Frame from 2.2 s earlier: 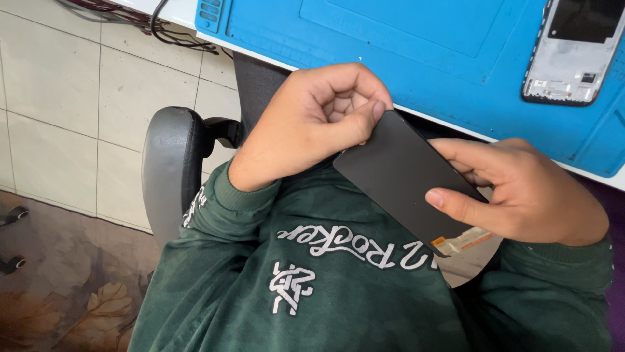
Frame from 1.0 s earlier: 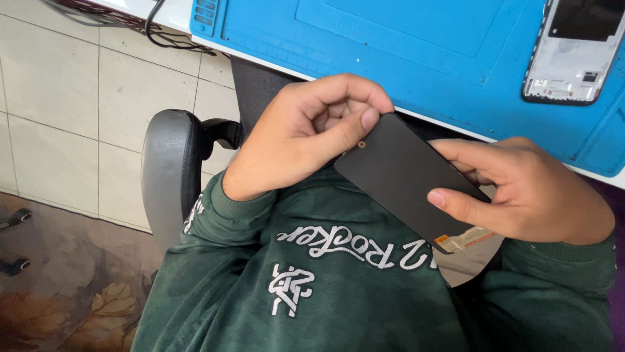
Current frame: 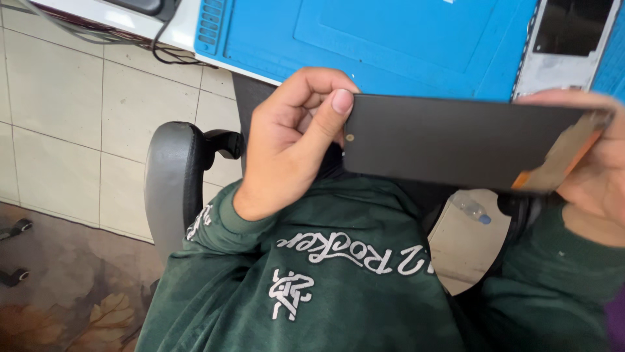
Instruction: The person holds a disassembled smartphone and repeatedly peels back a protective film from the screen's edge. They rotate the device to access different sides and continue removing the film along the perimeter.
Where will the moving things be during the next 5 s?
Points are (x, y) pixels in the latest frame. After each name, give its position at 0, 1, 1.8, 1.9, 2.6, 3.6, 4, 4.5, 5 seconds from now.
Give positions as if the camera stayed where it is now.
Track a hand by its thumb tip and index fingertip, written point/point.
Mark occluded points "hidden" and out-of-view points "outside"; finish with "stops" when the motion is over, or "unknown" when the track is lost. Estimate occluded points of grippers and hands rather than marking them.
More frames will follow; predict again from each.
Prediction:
black smartphone display panel: (469, 143) (531, 91) (496, 113) (520, 105) (457, 137) (430, 168) (450, 156) (441, 162) (431, 168)
left hand: (347, 100)/(356, 100) (391, 135)/(401, 135) (412, 130)/(417, 131) (403, 139)/(415, 135) (397, 127)/(411, 116) (357, 73)/(378, 58) (380, 115)/(380, 115) (401, 133)/(415, 121) (413, 109)/(422, 106)
right hand: (528, 150)/(500, 101) (539, 102)/(551, 70) (493, 122)/(517, 82) (512, 115)/(542, 70) (450, 146)/(460, 107) (425, 179)/(423, 128) (442, 168)/(445, 138) (435, 174)/(439, 126) (426, 182)/(426, 120)

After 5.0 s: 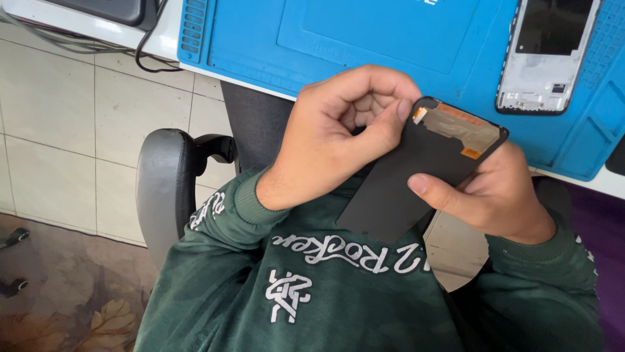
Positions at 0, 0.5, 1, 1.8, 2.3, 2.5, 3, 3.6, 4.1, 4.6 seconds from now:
black smartphone display panel: (423, 170) (430, 169) (423, 186) (420, 188) (423, 185) (422, 186) (424, 184) (431, 180) (422, 186) (431, 181)
left hand: (404, 113)/(412, 109) (395, 134)/(405, 119) (365, 59)/(377, 52) (390, 121)/(404, 120) (386, 133)/(406, 115) (396, 118)/(406, 119) (387, 139)/(408, 114) (389, 149)/(417, 109) (394, 98)/(408, 87) (382, 124)/(396, 107)
right hand: (419, 184)/(418, 123) (427, 180)/(426, 127) (419, 200)/(411, 153) (415, 199)/(403, 141) (420, 197)/(406, 144) (419, 197)/(404, 141) (422, 195)/(410, 138) (429, 189)/(422, 129) (421, 199)/(414, 143) (429, 192)/(420, 137)

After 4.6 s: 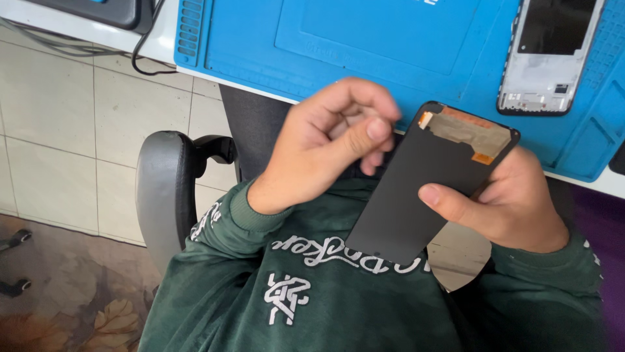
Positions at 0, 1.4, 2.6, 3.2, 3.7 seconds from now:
black smartphone display panel: (432, 182) (425, 180) (424, 178) (395, 221) (393, 217)
left hand: (381, 125)/(396, 107) (339, 67)/(348, 71) (376, 180)/(398, 145) (394, 215)/(408, 194) (395, 212)/(401, 194)
right hand: (429, 194)/(420, 137) (421, 190)/(418, 116) (527, 144)/(497, 124) (442, 168)/(421, 161) (411, 161)/(402, 154)

